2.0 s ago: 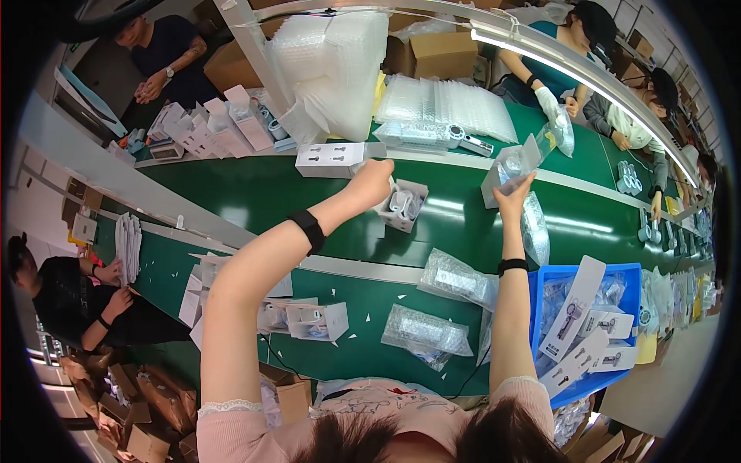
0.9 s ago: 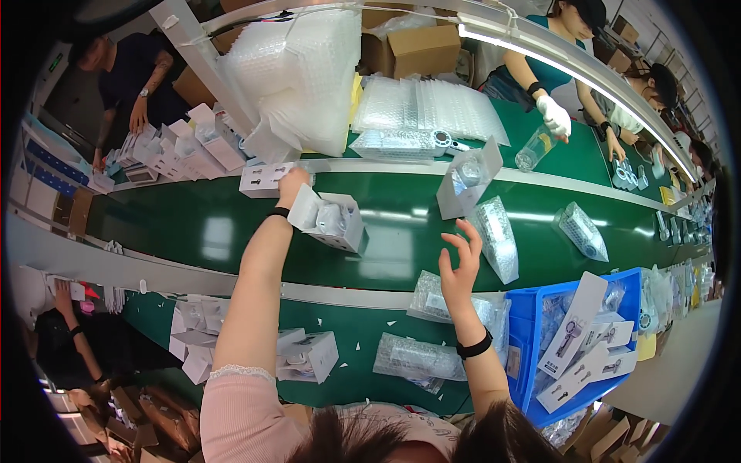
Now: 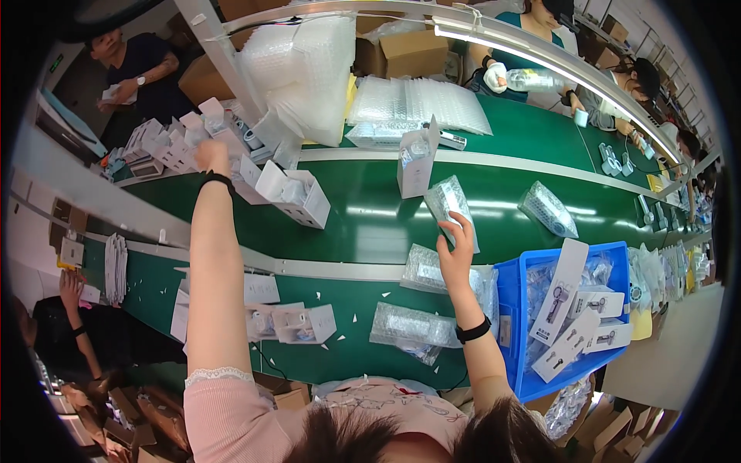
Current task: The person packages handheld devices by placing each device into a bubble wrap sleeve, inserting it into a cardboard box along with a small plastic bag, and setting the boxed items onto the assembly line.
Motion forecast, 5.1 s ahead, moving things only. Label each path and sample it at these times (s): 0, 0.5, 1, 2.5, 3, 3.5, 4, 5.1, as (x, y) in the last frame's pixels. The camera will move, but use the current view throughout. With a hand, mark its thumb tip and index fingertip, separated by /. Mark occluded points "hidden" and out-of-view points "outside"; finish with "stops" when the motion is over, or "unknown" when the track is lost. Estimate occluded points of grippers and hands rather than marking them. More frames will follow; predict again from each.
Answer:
white product box: (241, 174) (188, 240) (188, 240) hidden hidden hidden hidden hidden
white product box: (307, 324) (307, 324) (313, 314) (534, 191) stops
white product box: hidden (221, 345) (227, 331) (405, 199) stops
white product box: (264, 322) (264, 322) (264, 322) (264, 322) (245, 318) (325, 315) (629, 168) (549, 197)
white product box: hidden hidden hidden (197, 349) (199, 326) (230, 352) (483, 276) (438, 222)
left hand: (211, 146)/(205, 149) (319, 283)/(328, 243) (251, 304)/(248, 302) (360, 348)/(354, 320) (199, 315)/(195, 301) (207, 339)/(204, 334) (465, 253)/(465, 244) (336, 224)/(332, 211)
right hand: (439, 238)/(439, 224) (336, 339)/(330, 294) (328, 335)/(327, 290) (523, 164)/(527, 161) (260, 341)/(252, 304) (331, 345)/(345, 285) (620, 167)/(643, 159) (597, 164)/(608, 137)

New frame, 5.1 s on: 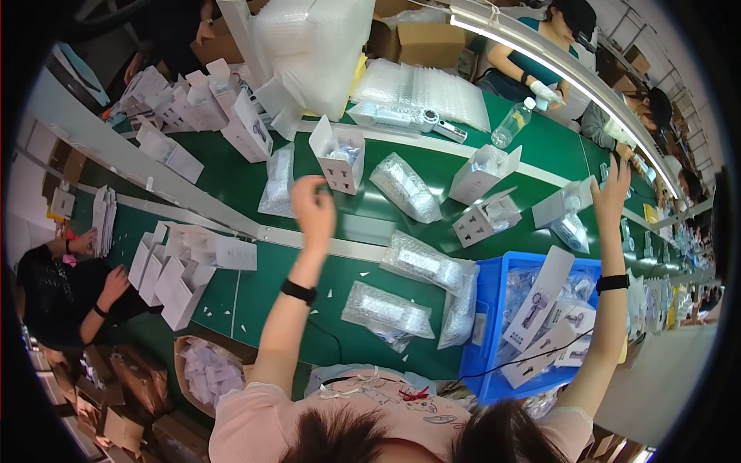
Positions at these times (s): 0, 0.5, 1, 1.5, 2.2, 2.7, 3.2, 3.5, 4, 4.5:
white product box: (232, 252) (232, 252) (232, 252) (228, 253) (636, 183) (579, 186) (478, 183) stops
white product box: (191, 243) (191, 243) (191, 243) (192, 258) (313, 203) (309, 170) (274, 156) stops
white product box: (538, 297) (538, 297) (538, 297) (538, 297) (538, 297) (538, 297) (549, 304) (565, 307) (330, 300) (299, 275)
bubble-wrapped device: (278, 182) (291, 187) (317, 287) stops
bubble-wrapped device: (405, 188) (389, 181) (332, 307) (366, 320) stops
left hand: (324, 195)/(322, 181) (312, 209)/(291, 185) (239, 289)/(236, 288) (177, 242)/(173, 240) (285, 184)/(277, 182) (290, 164)/(279, 146) (309, 228)/(296, 195) (365, 327)/(371, 295) (338, 343)/(330, 280) (308, 310)/(277, 260)
right hand: (598, 181)/(613, 156) (393, 197)/(390, 166) (317, 285)/(323, 244) (240, 274)/(237, 230) (631, 184)/(654, 183) (567, 196)/(593, 193) (564, 272)/(580, 266) (576, 289)/(591, 286) (353, 332)/(397, 298) (381, 278)/(388, 257)

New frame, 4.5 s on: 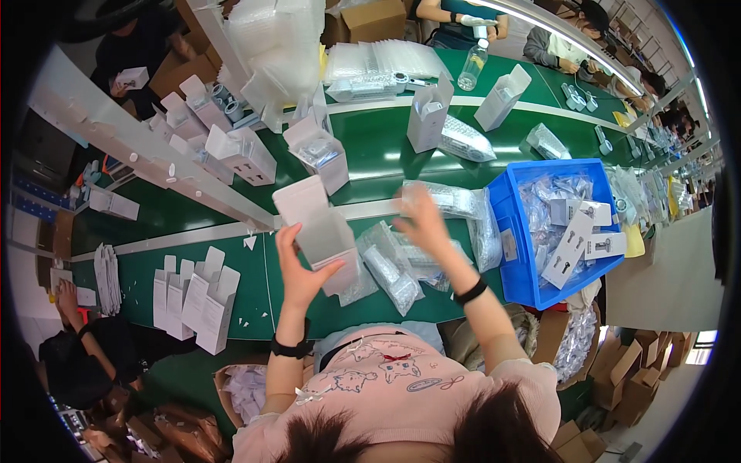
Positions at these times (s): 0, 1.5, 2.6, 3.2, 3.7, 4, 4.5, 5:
white product box: (321, 235) (347, 227) (326, 239) (290, 261) (293, 258) (296, 258) (293, 250) (269, 227)
bubble-wrapped device: (446, 200) (443, 170) (336, 247) (310, 258) (316, 253) (316, 256) (302, 253) (275, 233)
bunch of small plastic bags: hidden hidden hidden (530, 206) (532, 204) (545, 199) (558, 198) (334, 278)
left hand: (340, 264)/(298, 223) (355, 257)/(335, 216) (352, 260)/(312, 248) (312, 275)/(273, 270) (316, 271)/(277, 264) (319, 271)/(279, 265) (314, 267)/(273, 262) (290, 245)/(247, 238)
right hand: (396, 219)/(397, 196) (439, 170)/(477, 132) (375, 246)/(374, 229) (504, 246)/(513, 209) (517, 218)/(528, 198) (539, 209)/(548, 201) (576, 191)/(577, 182) (353, 297)/(339, 277)

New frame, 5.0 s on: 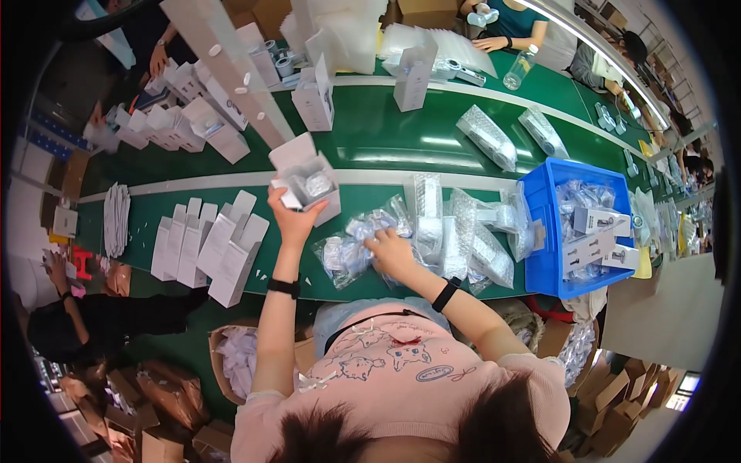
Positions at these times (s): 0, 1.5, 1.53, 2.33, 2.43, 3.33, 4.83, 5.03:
white product box: (306, 181) (312, 159) (314, 159) (303, 161) (308, 150) (418, 64) (335, 40) (335, 40)
white product box: (237, 263) (237, 263) (237, 263) (237, 263) (237, 263) (302, 262) (332, 146) (347, 151)
bubble-wrapped device: (486, 137) (486, 137) (486, 137) (486, 137) (486, 137) (486, 137) (355, 170) (365, 181)
bunch of small plastic bags: (361, 243) (369, 256) stops
small plastic accessory bag: hidden (384, 173) (372, 173) (326, 177) (330, 171) hidden hidden hidden
small plastic accessory bag: hidden hidden hidden hidden hidden hidden (364, 227) (402, 185)
left hand: (324, 202)/(282, 187) (321, 173)/(311, 173) (321, 172)/(311, 173) (304, 179)/(298, 174) (282, 200)/(274, 191) (310, 271)/(292, 237) (356, 178)/(314, 160) (365, 183)/(335, 159)
right hand: (377, 266)/(366, 244) (390, 179)/(394, 160) (382, 177)/(386, 160) (341, 201)/(333, 186) (346, 201)/(336, 178) (421, 92)/(441, 69) (381, 240)/(376, 221) (407, 199)/(409, 176)

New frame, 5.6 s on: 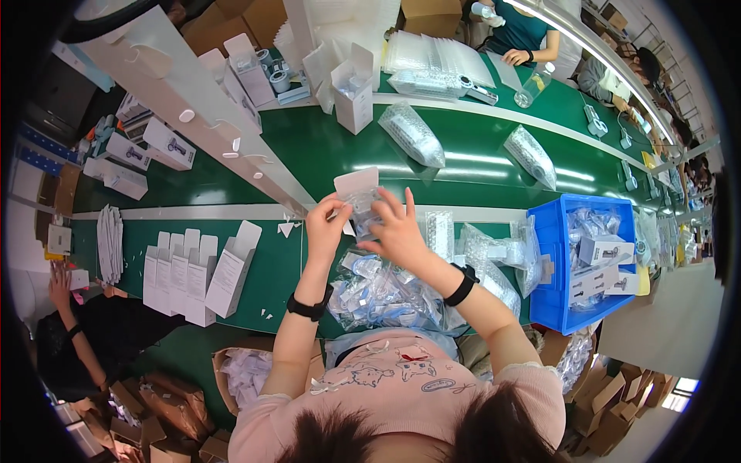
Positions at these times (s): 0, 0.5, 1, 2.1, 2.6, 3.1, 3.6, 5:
white product box: (360, 203) (455, 114) (461, 94) stops
white product box: (233, 271) (244, 271) (242, 267) (371, 263) (333, 199) (342, 205) (371, 234) (485, 114)
white product box: (201, 282) (201, 282) (201, 282) (201, 282) (201, 282) (201, 282) (201, 282) (235, 269)
bubble-wrapped device: (411, 134) (411, 134) (411, 134) (417, 203) (341, 210) (343, 206) (373, 238) hidden
small plastic accessory bag: hidden hidden hidden hidden hidden (376, 244) (415, 218) hidden
left hand: (349, 214)/(345, 209) (266, 282)/(250, 259) (242, 274)/(221, 252) (383, 273)/(344, 227) (366, 223)/(317, 200) (346, 217)/(331, 211) (360, 236)/(350, 236) (243, 291)/(233, 260)
right hand: (376, 239)/(374, 218) (451, 149)/(464, 124) (462, 153)/(475, 138) (423, 192)/(458, 173) (391, 223)/(397, 204) (385, 252)/(378, 232) (414, 225)/(427, 201) (483, 144)/(497, 128)

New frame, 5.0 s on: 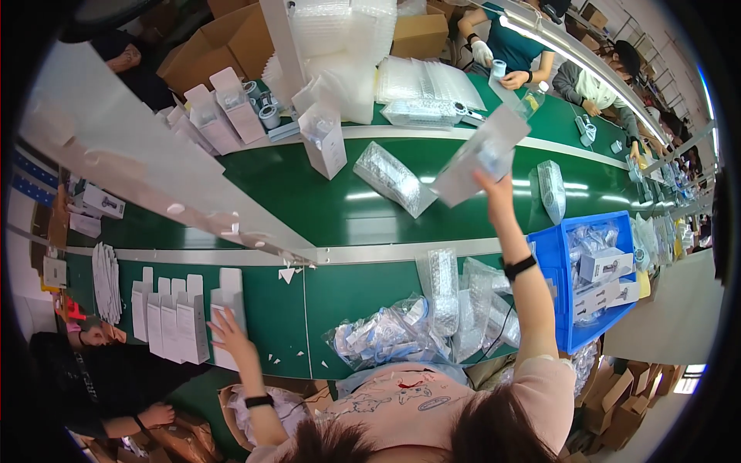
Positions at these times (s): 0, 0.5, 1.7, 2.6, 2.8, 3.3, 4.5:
white product box: (480, 156) (451, 184) stops
white product box: (228, 318) (304, 322) (353, 255) (353, 273) (356, 272) (350, 275) (514, 163)
white product box: (192, 322) (192, 322) (192, 322) (192, 322) (192, 322) (192, 322) (294, 339)
bubble-wrapped device: (394, 178) (394, 178) (361, 264) (358, 281) hidden hidden hidden
small plastic accessory bag: hidden hidden hidden (432, 269) (378, 273) (352, 278) hidden
left hand: (239, 338)/(226, 308) (309, 325)/(282, 293) (377, 285)/(334, 272) (350, 280)/(340, 277) (344, 275)/(335, 274) (315, 284)/(308, 278) (297, 338)/(271, 318)
right hand: (475, 175)/(489, 155) (478, 186)/(498, 177) (381, 259)/(381, 231) (437, 278)/(437, 259) (391, 280)/(393, 254) (366, 298)/(361, 263) (465, 193)/(483, 193)

